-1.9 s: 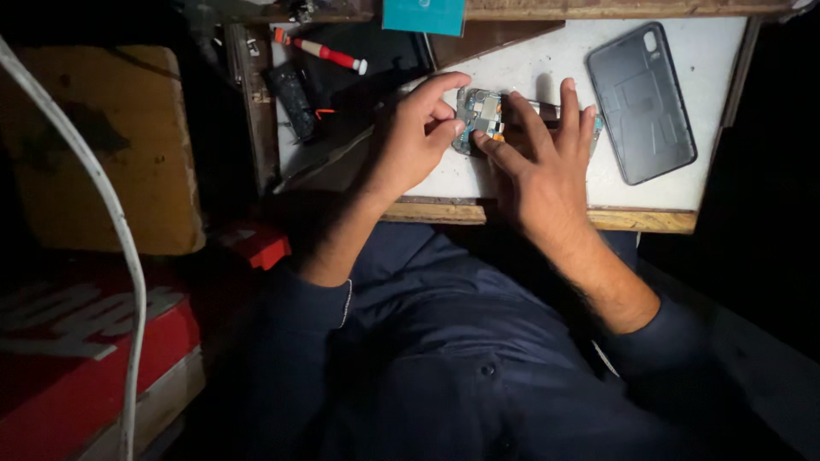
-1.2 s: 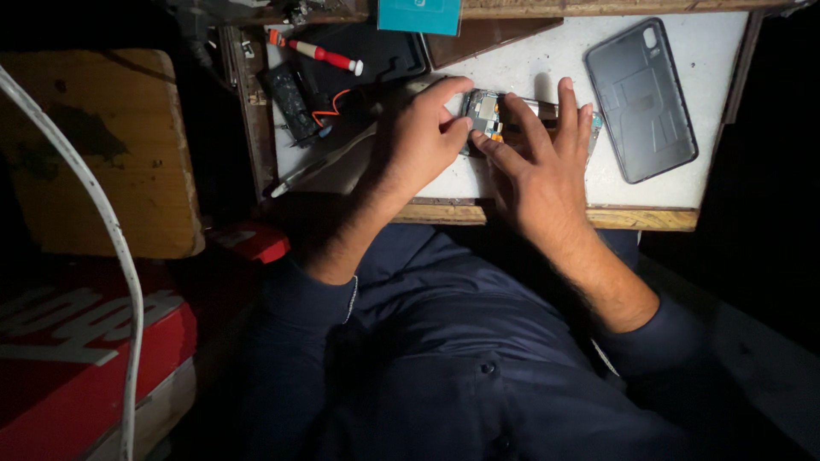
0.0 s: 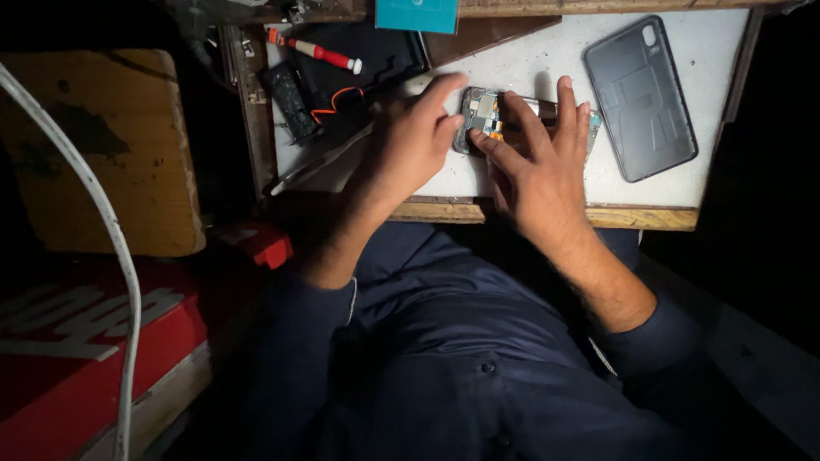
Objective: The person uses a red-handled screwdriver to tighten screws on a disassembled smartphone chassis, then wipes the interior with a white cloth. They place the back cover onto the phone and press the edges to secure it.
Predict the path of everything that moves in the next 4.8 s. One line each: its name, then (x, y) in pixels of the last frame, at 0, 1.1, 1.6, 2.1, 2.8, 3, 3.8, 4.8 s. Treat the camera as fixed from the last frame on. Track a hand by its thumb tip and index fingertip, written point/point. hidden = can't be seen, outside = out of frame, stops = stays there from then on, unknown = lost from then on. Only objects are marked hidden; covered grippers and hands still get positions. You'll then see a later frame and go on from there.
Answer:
left hand: (459, 121)/(460, 85) (444, 129)/(466, 98) (451, 125)/(468, 98) (469, 120)/(445, 118) (471, 141)/(473, 81) (461, 148)/(466, 93) (468, 145)/(474, 82) (331, 131)/(328, 109)
right hand: (492, 165)/(472, 136) (489, 149)/(472, 127) (485, 159)/(471, 134) (519, 147)/(491, 106) (497, 146)/(471, 108) (494, 144)/(471, 110) stops

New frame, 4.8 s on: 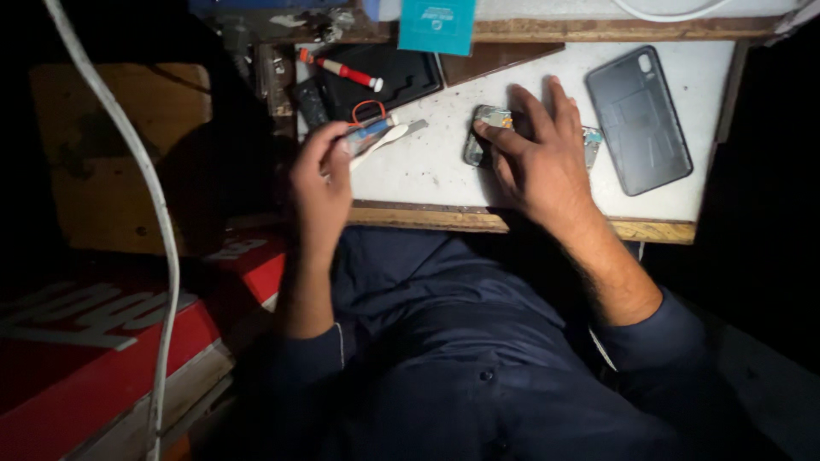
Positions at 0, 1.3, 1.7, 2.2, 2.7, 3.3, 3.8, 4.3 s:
red-handled screwdriver: (340, 69) (427, 147) (435, 150) (425, 132) (431, 133) (458, 148) (460, 152) (466, 151)
left hand: (347, 144)/(345, 124) (447, 164)/(398, 110) (453, 167)/(412, 114) (445, 146)/(392, 102) (449, 149)/(404, 104) (470, 154)/(464, 137) (464, 156)/(460, 135) (467, 152)/(470, 134)
right hand: (497, 157)/(479, 127) (514, 163)/(480, 127) (513, 160)/(479, 128) (500, 164)/(479, 131) (498, 161)/(478, 130) (498, 162)/(479, 129) (467, 168)/(492, 135) (469, 172)/(491, 138)

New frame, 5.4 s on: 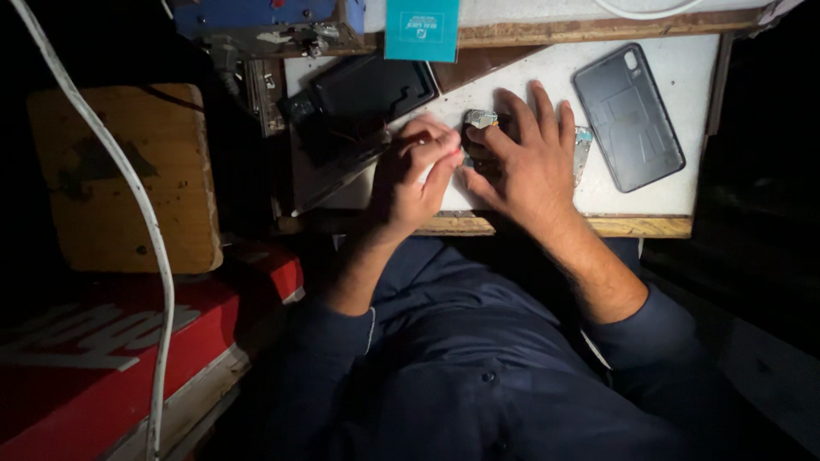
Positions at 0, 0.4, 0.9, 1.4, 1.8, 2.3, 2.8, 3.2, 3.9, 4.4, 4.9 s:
red-handled screwdriver: (456, 151) (459, 149) (458, 150) (455, 150) (456, 152) (436, 151) (452, 163) (418, 143) (433, 147) (433, 157) (445, 162)
left hand: (465, 157)/(460, 136) (461, 154)/(458, 130) (463, 156)/(460, 132) (461, 156)/(452, 134) (465, 156)/(462, 132) (453, 160)/(420, 119) (465, 178)/(433, 138) (438, 159)/(380, 116) (451, 159)/(395, 118) (451, 168)/(390, 124) (464, 168)/(411, 133)
right hand: (464, 172)/(482, 137) (465, 173)/(483, 134) (466, 172)/(484, 134) (485, 162)/(473, 131) (497, 164)/(472, 129) (499, 152)/(475, 124) (544, 152)/(520, 141) (493, 169)/(486, 154) (476, 181)/(478, 162) (477, 182)/(487, 173) (478, 181)/(487, 173)

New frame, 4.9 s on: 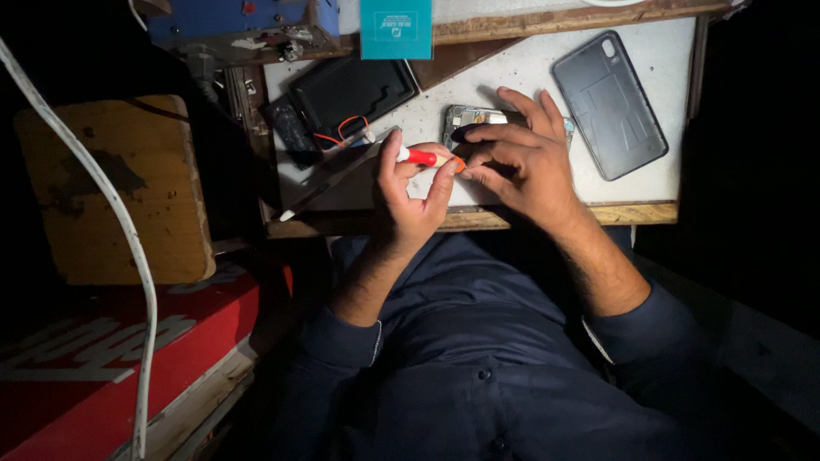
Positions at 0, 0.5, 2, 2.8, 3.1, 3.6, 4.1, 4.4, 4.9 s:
red-handled screwdriver: (432, 159) (440, 160) (425, 97) (446, 94) (449, 94) (443, 86) (442, 88) (451, 95) (449, 93)
left hand: (452, 165)/(396, 132) (462, 162)/(409, 134) (448, 106)/(412, 64) (445, 94)/(460, 59) (454, 98)/(462, 57) (450, 97)/(454, 55) (451, 94)/(462, 53) (451, 95)/(468, 60) (452, 94)/(467, 61)
right hand: (467, 177)/(475, 168) (472, 172)/(481, 166) (450, 178)/(446, 132) (466, 161)/(477, 103) (439, 202)/(443, 150) (451, 217)/(443, 197) (453, 213)/(445, 195) stops

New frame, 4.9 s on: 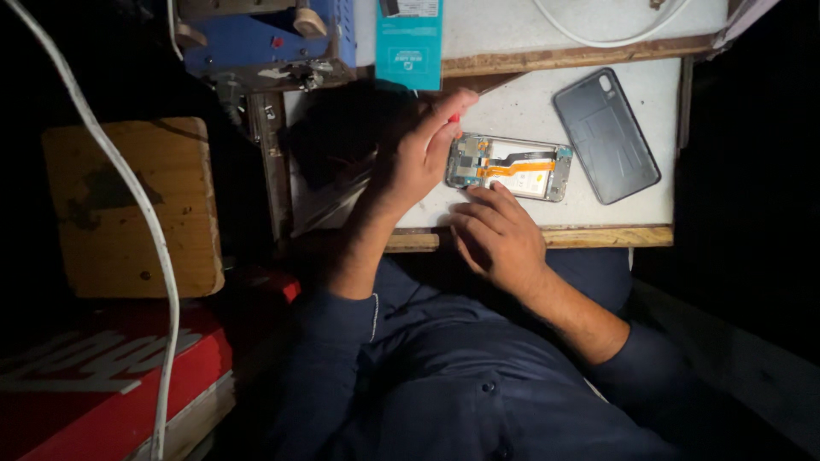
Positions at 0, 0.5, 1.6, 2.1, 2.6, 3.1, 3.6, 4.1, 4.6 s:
disassembled smartphone chassis: (509, 166) (509, 167) (510, 164) (509, 164) (509, 163) (482, 168) (479, 188) stops
red-handled screwdriver: (455, 120) (454, 122) (454, 124) (444, 122) (410, 169) (409, 173) (407, 177) stops
left hand: (457, 121)/(471, 92) (457, 123)/(471, 96) (459, 130)/(463, 97) (454, 126)/(449, 85) (425, 189)/(419, 160) (461, 131)/(460, 122) (486, 148)/(487, 127) (319, 84)/(306, 66) (319, 66)/(313, 51)
right hand: (458, 232)/(452, 216) (458, 232)/(452, 216) (508, 206)/(511, 164) (511, 203)/(514, 161) (513, 202)/(518, 137) (500, 196)/(509, 145) (539, 181)/(543, 157) (562, 174)/(562, 159) (557, 173)/(557, 159)

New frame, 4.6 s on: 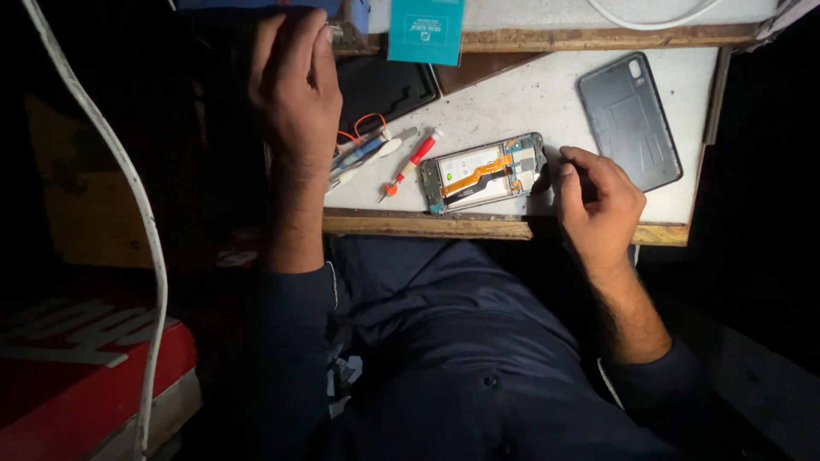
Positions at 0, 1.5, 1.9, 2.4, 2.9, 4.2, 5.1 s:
left hand: (326, 32)/(321, 14) (323, 36)/(312, 28) (321, 55)/(307, 37) (316, 49)/(309, 41) (305, 56)/(298, 36) (309, 62)/(304, 47) (494, 183)/(494, 172)
right hand: (569, 164)/(570, 149) (575, 170)/(571, 150) (573, 169)/(569, 152) (572, 171)/(568, 151) (572, 170)/(568, 153) (574, 171)/(568, 152) (509, 189)/(509, 178)

